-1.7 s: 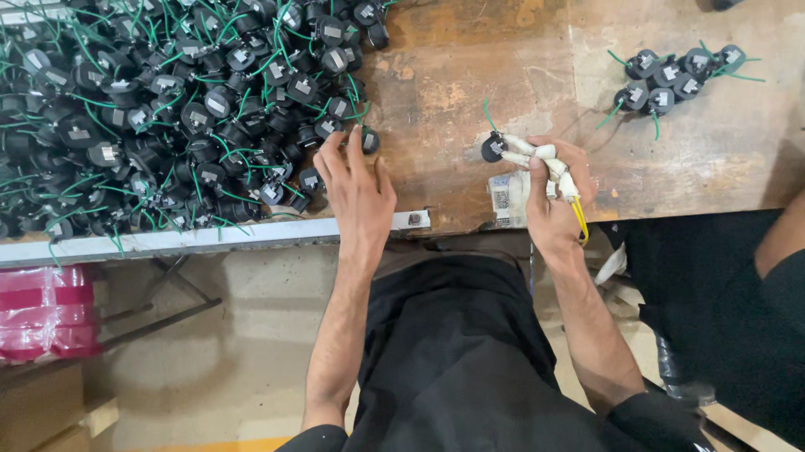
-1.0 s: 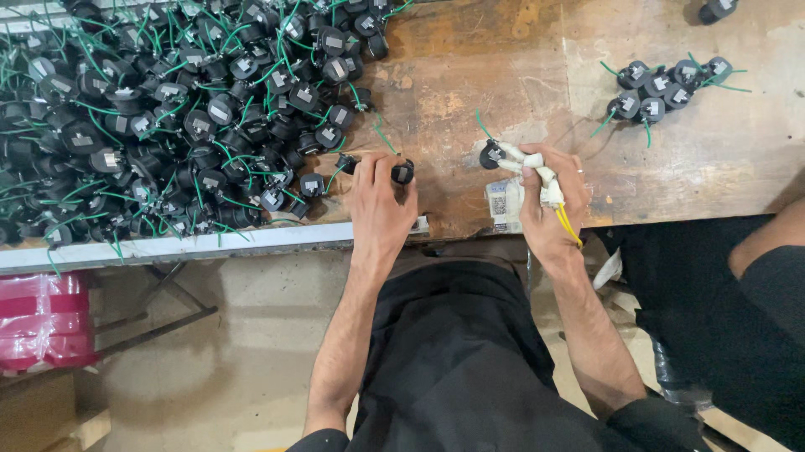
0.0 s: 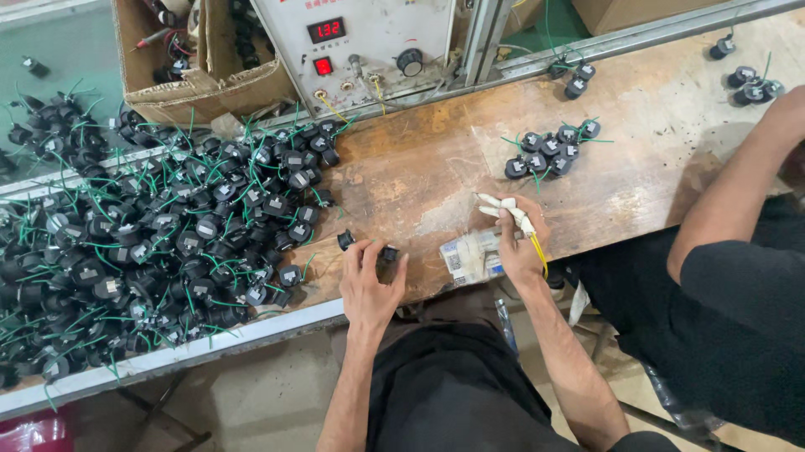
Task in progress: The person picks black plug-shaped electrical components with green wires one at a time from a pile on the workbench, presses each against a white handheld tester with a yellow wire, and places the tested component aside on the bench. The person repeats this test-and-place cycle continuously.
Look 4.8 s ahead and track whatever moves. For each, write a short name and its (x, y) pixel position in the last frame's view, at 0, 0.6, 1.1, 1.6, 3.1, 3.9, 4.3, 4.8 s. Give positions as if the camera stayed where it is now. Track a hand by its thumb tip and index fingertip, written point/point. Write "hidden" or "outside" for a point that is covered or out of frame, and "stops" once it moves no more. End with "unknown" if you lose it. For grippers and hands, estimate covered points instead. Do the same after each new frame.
white handheld tester with yellow wire: (508, 210) (528, 222) (543, 239) (530, 219) (521, 221) (509, 231) (495, 226) (494, 228)
black component with green wire: (387, 255) (383, 257) (383, 257) (383, 257) (376, 256) (481, 174) stops
black component with green wire: (346, 239) (346, 239) (346, 239) (346, 239) (346, 239) (346, 239) (347, 246) (365, 266)
left hand: (402, 258)/(384, 248) (406, 290)/(401, 284) (390, 279)/(382, 276) (416, 301)/(408, 297) (411, 276)/(398, 252) (423, 292)/(417, 283) (370, 283)/(360, 251) (381, 274)/(358, 267)
right hand: (501, 202)/(504, 191) (518, 215)/(527, 203) (535, 232)/(546, 221) (521, 210)/(534, 198) (511, 217)/(523, 205) (499, 231)/(508, 222) (486, 229)/(492, 219) (486, 229)/(492, 219)

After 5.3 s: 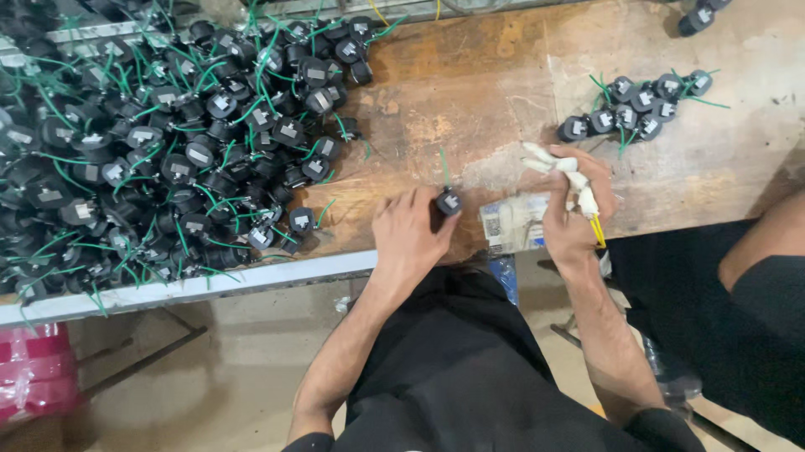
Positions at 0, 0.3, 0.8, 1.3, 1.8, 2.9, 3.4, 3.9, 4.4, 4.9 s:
white handheld tester with yellow wire: (565, 171) (546, 192) (521, 198) (567, 174) (600, 178) (551, 202) (589, 177) (549, 181) (557, 181) (548, 183)
black component with green wire: (448, 202) (479, 186) (479, 186) (566, 140) (595, 154) stops
black component with green wire: (301, 220) (301, 220) (303, 220) (417, 181) (417, 181) (417, 181) (462, 169) (481, 172) stops
black component with green wire: hidden hidden (273, 230) (403, 204) (507, 170) (508, 172) (579, 141) stops
left hand: (453, 211)/(435, 196) (472, 212)/(449, 191) (310, 243)/(288, 215) (413, 217)/(395, 196) (501, 200)/(518, 174) (412, 216)/(401, 218) (468, 186)/(457, 155) (694, 374)/(650, 418) (655, 369)/(606, 433) (398, 215)/(374, 220)
right hand: (556, 170)/(564, 161) (535, 190)/(543, 177) (515, 195)/(518, 188) (554, 180)/(556, 171) (592, 176)/(605, 170) (543, 195)/(544, 193) (584, 177)/(589, 169) (539, 184)/(555, 174) (547, 181)/(562, 169) (540, 183)/(550, 175)

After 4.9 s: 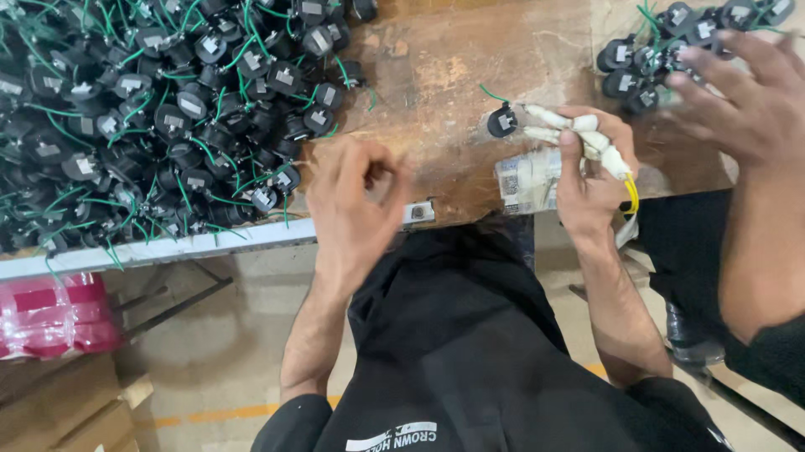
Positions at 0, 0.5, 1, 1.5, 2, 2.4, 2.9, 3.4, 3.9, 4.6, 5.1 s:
white handheld tester with yellow wire: (579, 132) (567, 135) (556, 133) (605, 110) (579, 138) (559, 140) (561, 136) (552, 140) (594, 141) (554, 144) (556, 141)
black component with green wire: (502, 122) (502, 122) (502, 122) (592, 25) outside hidden hidden hidden hidden hidden hidden
black component with green wire: (328, 95) (330, 99) (370, 146) (449, 150) (506, 127) (506, 127) (506, 127) (547, 87) outside stops
black component with green wire: (318, 119) (318, 119) (318, 119) (318, 119) (318, 119) (318, 119) (339, 154) (358, 158) (510, 130) stops
black component with green wire: hidden hidden hidden (304, 131) (304, 131) (304, 131) (304, 131) (304, 131) (304, 131) (369, 167) (369, 167)
left hand: (406, 169)/(379, 174) (359, 134)/(336, 85) (381, 158)/(372, 128) (462, 164)/(451, 137) (475, 157)/(462, 150) (357, 167)/(323, 139) (361, 164)/(333, 135) (374, 169)/(350, 147) (513, 157)/(495, 121) (368, 175)/(355, 158) (377, 181)/(361, 149)
right hand: (569, 133)/(582, 123) (559, 130)/(566, 121) (550, 130)/(552, 117) (595, 113)/(596, 103) (572, 138)/(581, 126) (552, 137)/(555, 125) (554, 134)/(554, 119) (558, 141)/(558, 126) (584, 140)/(596, 126) (549, 141)/(554, 130) (551, 138)/(556, 125)

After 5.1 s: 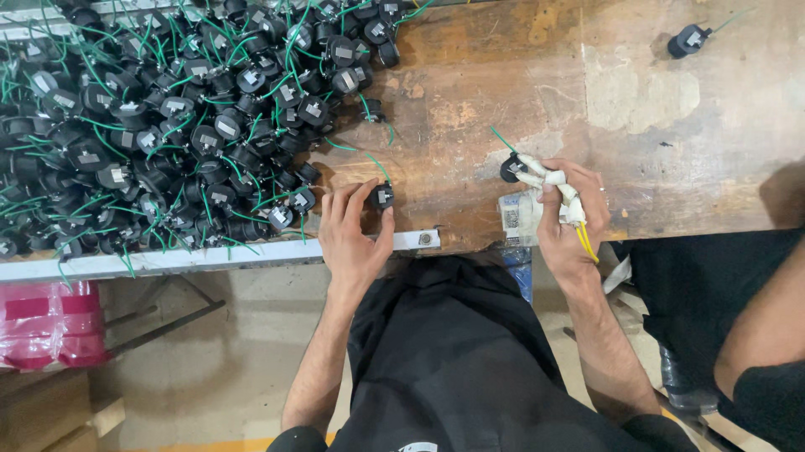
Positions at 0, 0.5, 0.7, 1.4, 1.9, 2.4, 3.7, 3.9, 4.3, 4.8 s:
white handheld tester with yellow wire: (553, 183) (556, 183) (567, 192) (593, 182) (549, 192) (543, 188) (556, 188) (575, 185) (594, 185) (560, 202)
black component with green wire: (381, 196) (384, 196) (386, 196) (509, 173) (509, 173) (509, 173) (509, 173) hidden hidden hidden
black component with green wire: (371, 109) (371, 109) (371, 109) (371, 109) (371, 109) (371, 109) (390, 139) (419, 167) (505, 186) (504, 185)
left hand: (387, 210)/(374, 179) (389, 208)/(374, 182) (390, 209)/(375, 183) (507, 196)/(497, 159) (404, 197)/(398, 192) (404, 198)/(394, 194) (379, 159)/(380, 126) (411, 182)/(410, 161) (490, 208)/(484, 189) (402, 205)/(391, 206)
right hand: (549, 180)/(554, 169) (554, 179)/(558, 169) (549, 189)/(556, 184) (586, 180)/(596, 169) (548, 189)/(553, 180) (541, 192)/(541, 178) (548, 190)/(558, 177) (566, 183)/(576, 175) (583, 183)/(599, 174) (551, 200)/(562, 191)

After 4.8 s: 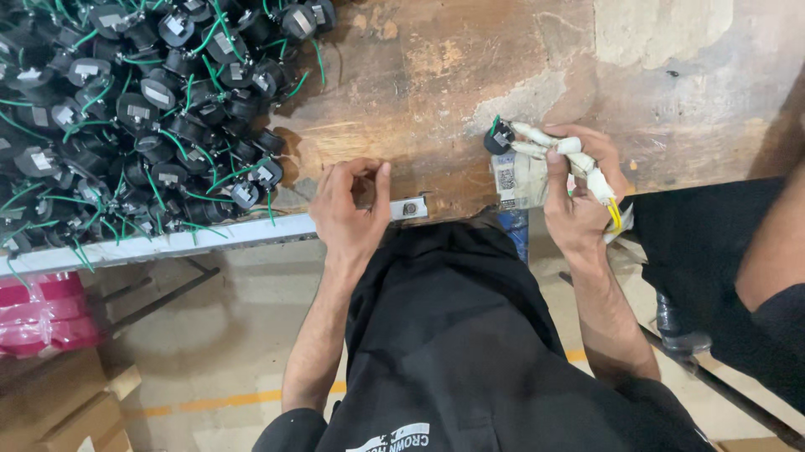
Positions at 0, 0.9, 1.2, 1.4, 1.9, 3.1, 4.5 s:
white handheld tester with yellow wire: (563, 152) (559, 148) (561, 147) (514, 197) (602, 108) (637, 113) (572, 123)
black component with green wire: (498, 138) (498, 138) (498, 138) (498, 136) outside stops
black component with green wire: hidden hidden hidden hidden hidden (408, 108) (412, 128)
left hand: (383, 166)/(370, 169) (391, 165)/(381, 165) (392, 165)/(381, 166) (395, 166)/(382, 162) (330, 56)/(264, 3) (540, 117)/(508, 78) (429, 165)/(411, 126)
right hand: (553, 149)/(565, 139) (553, 142)/(560, 138) (558, 145)/(565, 142) (532, 174)/(530, 181) (600, 106)/(609, 96) (630, 107)/(651, 97) (565, 121)/(571, 108)

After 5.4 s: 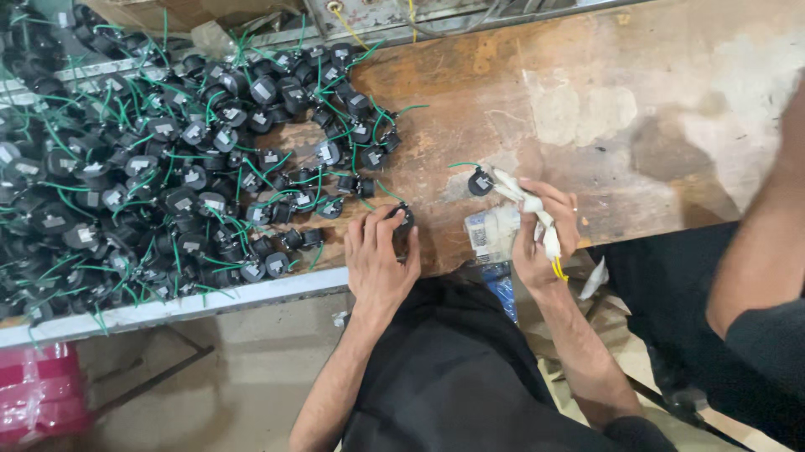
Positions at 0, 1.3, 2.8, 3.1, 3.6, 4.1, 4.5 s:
white handheld tester with yellow wire: (528, 206) (522, 204) (518, 205) (505, 203) stops
black component with green wire: (401, 220) (687, 74) stops
black component with green wire: (365, 187) (366, 186) (460, 192) stops
black component with green wire: (347, 182) (347, 182) (347, 185) (347, 179) (377, 221) stops
left hand: (413, 230)/(398, 214) (380, 213)/(362, 183) (384, 222)/(362, 194) (380, 218)/(354, 174) (386, 214)/(380, 196) stops
right hand: (518, 203)/(521, 199) (518, 201)/(521, 192) (513, 204)/(518, 195) (503, 201)/(505, 187) stops

